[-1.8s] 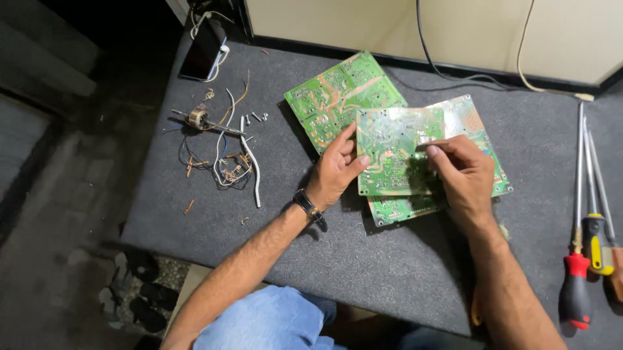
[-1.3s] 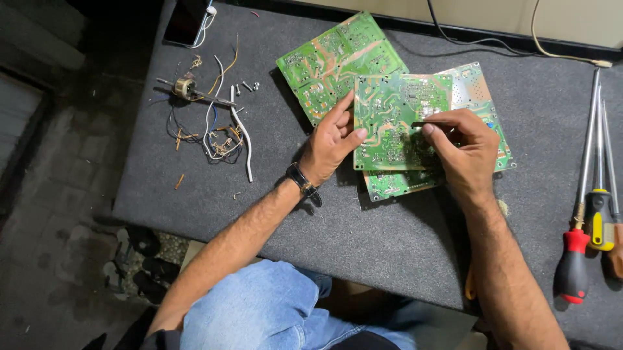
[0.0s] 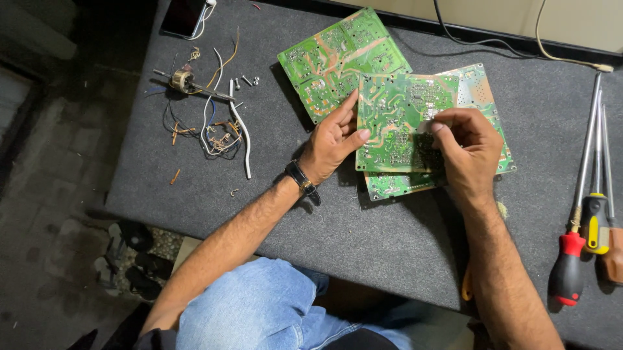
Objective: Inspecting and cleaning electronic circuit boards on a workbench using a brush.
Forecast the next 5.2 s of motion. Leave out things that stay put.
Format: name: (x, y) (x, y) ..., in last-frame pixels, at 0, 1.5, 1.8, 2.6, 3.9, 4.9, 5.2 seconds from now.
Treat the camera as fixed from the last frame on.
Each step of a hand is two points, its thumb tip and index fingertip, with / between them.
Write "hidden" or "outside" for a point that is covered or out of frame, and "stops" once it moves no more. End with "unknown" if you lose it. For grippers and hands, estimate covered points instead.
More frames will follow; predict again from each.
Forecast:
small thin metal blade: (431, 122) (437, 129) (441, 114) (431, 128) (420, 122) stops
right hand: (436, 122)/(439, 114) (439, 124)/(447, 106) (452, 117)/(452, 115) (440, 131)/(442, 127) (423, 125)/(423, 117) stops

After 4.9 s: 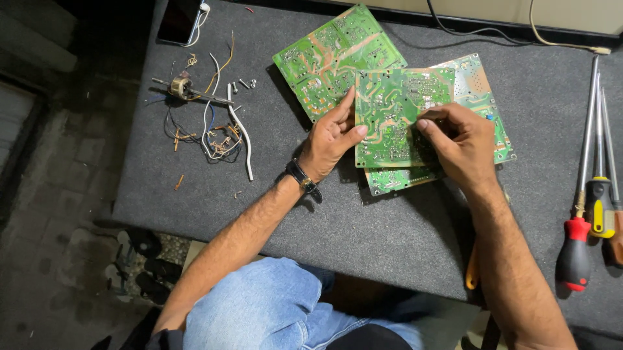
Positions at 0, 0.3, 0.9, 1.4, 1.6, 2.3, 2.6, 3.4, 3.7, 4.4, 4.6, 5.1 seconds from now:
small square green circuit board: (405, 118) (405, 121) (409, 119) (407, 116) (405, 118) (386, 133) stops
small thin metal blade: (418, 121) (418, 123) (430, 116) (448, 108) (443, 109) (437, 116) (408, 131) (402, 134) stops
left hand: (364, 130)/(352, 87) (366, 130)/(352, 86) (368, 129)/(355, 82) (360, 128)/(350, 87) (360, 128)/(351, 87) (363, 132)/(364, 123) (367, 130)/(363, 122) (366, 129)/(362, 123) stops
right hand: (421, 120)/(421, 115) (422, 120)/(421, 117) (435, 116)/(438, 111) (458, 106)/(459, 103) (452, 108)/(452, 102) (445, 113)/(444, 110) (412, 130)/(416, 123) (406, 130)/(407, 129) stops

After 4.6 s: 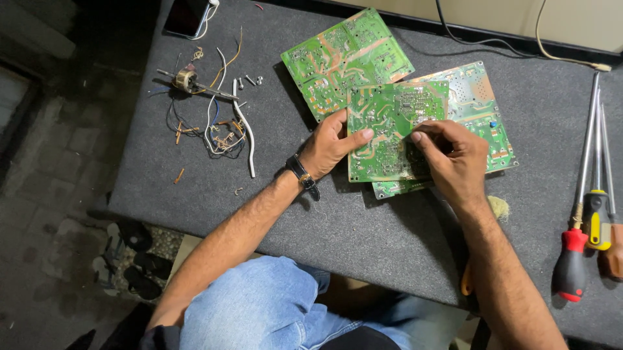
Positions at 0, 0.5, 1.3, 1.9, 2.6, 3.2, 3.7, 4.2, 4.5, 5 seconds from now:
small thin metal blade: (410, 135) (409, 136) (410, 135) (421, 128) (433, 120) (431, 123) (431, 124) (435, 126) (437, 124) (418, 136)
left hand: (377, 129)/(371, 125) (378, 130)/(371, 126) (375, 129)/(370, 123) (288, 138)/(292, 120) unknown
right hand: (415, 129)/(416, 129) (415, 130)/(415, 129) (415, 129)/(416, 130) (426, 131)/(425, 134) (437, 118)/(440, 115) (435, 120)/(441, 118) (436, 119)/(441, 118) (439, 124)/(445, 122) (441, 121)/(442, 124) (422, 135)/(428, 127)

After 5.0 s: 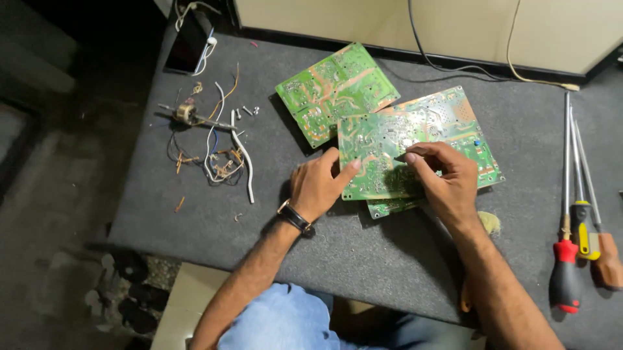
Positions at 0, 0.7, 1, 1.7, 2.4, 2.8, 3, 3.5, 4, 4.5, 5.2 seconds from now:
small square green circuit board: (385, 155) (381, 157) (381, 159) (384, 158) (393, 153) (395, 153) (395, 152) (394, 153) (395, 152) (395, 152) (396, 145)
small thin metal blade: (402, 157) (406, 157) (409, 155) (422, 150) (446, 142) (406, 157) (405, 157) (401, 159) (416, 150) (426, 145) (436, 146)
left hand: (361, 162)/(331, 174) (356, 166)/(330, 175) (352, 167)/(339, 165) (349, 171)/(338, 154) (363, 158)/(353, 145) (366, 160)/(355, 146) (369, 160)/(357, 146) (370, 160)/(356, 145) (367, 160)/(354, 145) (362, 160)/(354, 145) (370, 166)/(363, 129)
right hand: (406, 155)/(410, 148) (413, 153)/(415, 150) (416, 152)/(419, 149) (427, 145)/(430, 141) (452, 136)/(461, 134) (410, 153)/(414, 150) (408, 153)/(410, 150) (407, 155)/(407, 154) (423, 146)/(425, 144) (433, 139)/(437, 139) (445, 142)/(443, 143)

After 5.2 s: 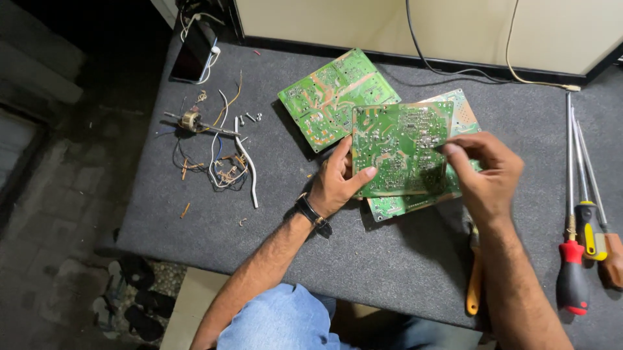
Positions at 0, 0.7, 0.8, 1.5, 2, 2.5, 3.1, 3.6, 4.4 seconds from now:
small thin metal blade: (440, 149) (411, 157) stops
right hand: (449, 144)/(447, 145) (416, 154)/(415, 152) (419, 151)/(418, 148) stops

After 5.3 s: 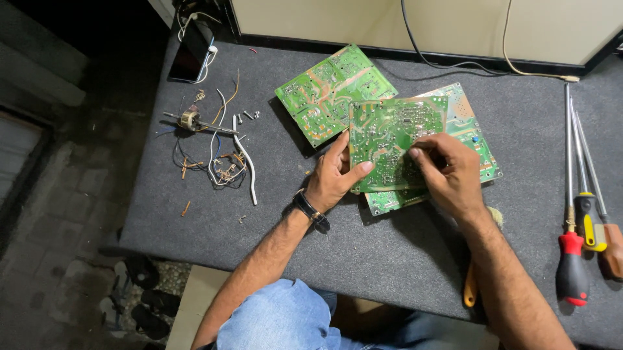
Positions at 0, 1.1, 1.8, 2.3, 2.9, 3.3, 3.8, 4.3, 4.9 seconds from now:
small square green circuit board: (398, 145) (399, 144) (400, 144) (400, 144) (399, 145) (399, 144) (392, 140) (353, 110) (355, 109)
small thin metal blade: (408, 151) (407, 152) (415, 148) (409, 149) (407, 150) (409, 148) (458, 127) (482, 121) (482, 125)
left hand: (372, 164)/(356, 128) (373, 164)/(358, 125) (373, 166)/(357, 126) (373, 166)/(356, 129) (374, 165)/(358, 127) (374, 165)/(358, 125) (365, 159)/(362, 133) (332, 142)/(314, 110) (337, 134)/(313, 108)
right hand: (413, 149)/(412, 147) (412, 149)/(412, 147) (420, 149)/(423, 146) (412, 149)/(411, 148) (412, 149)/(411, 146) (413, 147)/(412, 147) (465, 123)/(467, 127) (494, 115)/(490, 122) (489, 118)/(494, 128)

